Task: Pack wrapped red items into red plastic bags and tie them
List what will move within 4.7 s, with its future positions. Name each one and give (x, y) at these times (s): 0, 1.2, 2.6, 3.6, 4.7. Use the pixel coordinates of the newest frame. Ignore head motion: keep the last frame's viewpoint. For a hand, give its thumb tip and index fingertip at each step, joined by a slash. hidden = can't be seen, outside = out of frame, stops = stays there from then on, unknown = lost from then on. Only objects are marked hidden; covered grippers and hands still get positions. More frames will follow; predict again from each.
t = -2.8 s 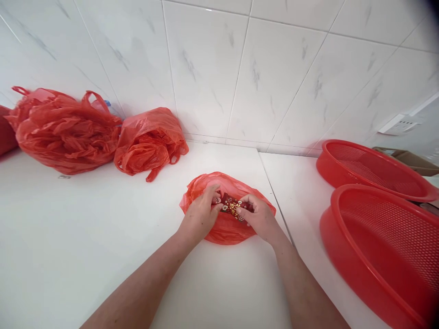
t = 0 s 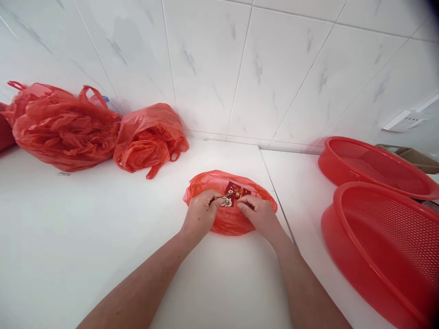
dark red packet with gold lettering: (237, 192) (238, 194) (230, 193) (236, 210) (233, 202)
red packet with white emblem: (223, 201) (221, 202) hidden (229, 192) (229, 192)
left hand: (221, 199)/(223, 205) (215, 201)/(219, 203) (224, 198)/(219, 182) (232, 204)/(226, 204) (233, 207)/(228, 193)
right hand: (236, 209)/(234, 208) (244, 201)/(238, 189) (241, 201)/(247, 210) (240, 200)/(242, 208) (243, 197)/(244, 212)

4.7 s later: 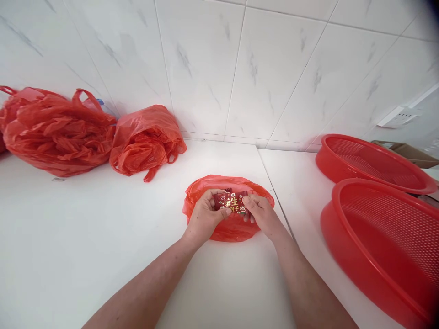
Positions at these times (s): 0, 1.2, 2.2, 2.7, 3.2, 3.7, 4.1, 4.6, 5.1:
dark red packet with gold lettering: (232, 203) (236, 206) (235, 195) stops
red packet with white emblem: (228, 191) (228, 194) (234, 207) (231, 204) (229, 204) (228, 208) (230, 212) (256, 193) (218, 205)
left hand: (232, 208)/(226, 194) (217, 200)/(223, 199) (226, 213)/(236, 194) (225, 206)/(225, 202) (225, 207)/(220, 207) (222, 203)/(219, 210) (223, 205)/(219, 215) (237, 227)/(235, 219) (239, 241)/(236, 251)
right hand: (241, 197)/(243, 212) (242, 204)/(250, 212) (238, 201)/(234, 202) (235, 205)/(232, 205) (234, 208)/(234, 212) (236, 205)/(241, 216) (235, 204)/(236, 217) (253, 191)/(254, 194) (234, 201)/(232, 190)

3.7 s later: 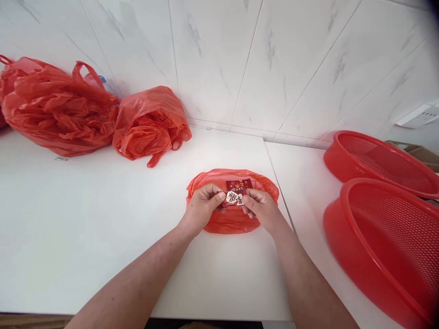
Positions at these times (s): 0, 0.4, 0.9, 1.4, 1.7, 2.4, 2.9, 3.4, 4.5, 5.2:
dark red packet with gold lettering: (239, 186) (239, 186) (239, 186) (237, 187) (235, 188) (246, 186) (244, 190) (241, 190) (241, 192) (232, 193)
red packet with white emblem: (233, 198) (235, 202) (262, 185) (222, 195) (222, 195) (222, 195) (226, 198) (227, 197) hidden (218, 181)
left hand: (228, 193)/(224, 200) (229, 195)/(224, 204) (240, 218)/(239, 209) (241, 231)/(238, 240) (240, 232)/(237, 240) (230, 206)/(235, 207) (217, 192)/(222, 189) (217, 200)/(226, 189) (219, 196)/(228, 181) (226, 192)/(229, 192)
right hand: (242, 196)/(245, 208) (240, 195)/(240, 208) (259, 183)/(260, 186) (238, 192)/(237, 181) (246, 191)/(239, 176) (252, 194)/(248, 180) (255, 196)/(245, 181) (249, 194)/(243, 189) (248, 195)/(241, 181) (239, 200)/(237, 176)

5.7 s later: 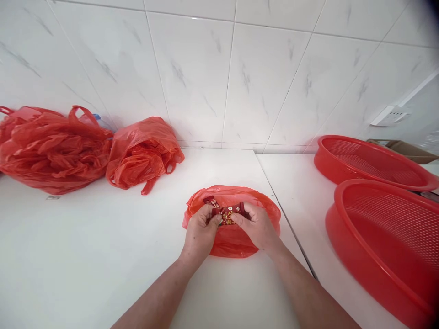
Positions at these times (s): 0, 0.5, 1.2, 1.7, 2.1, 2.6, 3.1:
red plastic bag: (231, 223) (231, 223) (231, 223) (231, 223) (231, 223) (231, 223) (242, 220)
dark red packet with gold lettering: (230, 215) (231, 220) (229, 231) (229, 231) (225, 227) (237, 212) (255, 225)
left hand: (221, 215)/(221, 219) (219, 212)/(218, 218) (220, 212)/(220, 222) (221, 213)/(223, 217) (217, 211)/(220, 216) (212, 209)/(210, 203) (213, 211)/(201, 191)
right hand: (233, 213)/(244, 222) (238, 209)/(244, 224) (236, 212)/(244, 227) (234, 213)/(243, 227) (228, 228)/(228, 226) (247, 207)/(245, 207) (279, 192)/(273, 187)

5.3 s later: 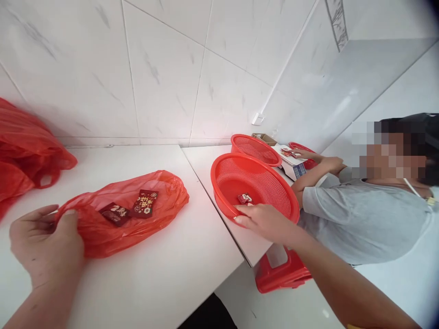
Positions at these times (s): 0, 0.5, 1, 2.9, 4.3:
red plastic bag: hidden (139, 214) (154, 210) (153, 214) (158, 214)
red plastic colander basket: (254, 190) (256, 196) (256, 196) (257, 197) (271, 200)
handful of red wrapped packets: (244, 198) (249, 212) (250, 202) (152, 212) (152, 212)
right hand: (240, 214)/(235, 207) (256, 226)/(240, 198) (251, 197)/(247, 199) (198, 167)/(201, 167) (187, 193)/(197, 176)

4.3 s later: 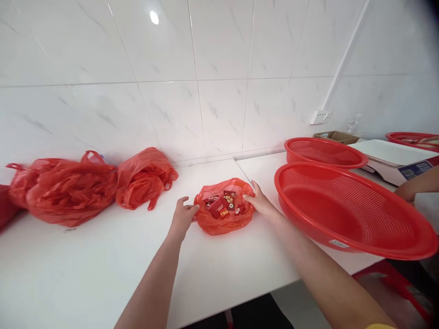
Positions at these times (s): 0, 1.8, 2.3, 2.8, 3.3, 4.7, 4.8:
red plastic bag: (224, 207) (213, 187) (211, 183) (207, 193) (210, 198) (216, 205) (216, 206)
left hand: (198, 201)/(188, 196) (205, 185)/(203, 186) (194, 175)/(193, 171) unknown
right hand: (244, 194)/(251, 181) (225, 173)/(220, 171) (235, 163)/(232, 158) (228, 178)/(226, 179) (230, 177)/(234, 185) (218, 178)/(211, 189) (212, 188)/(209, 188)

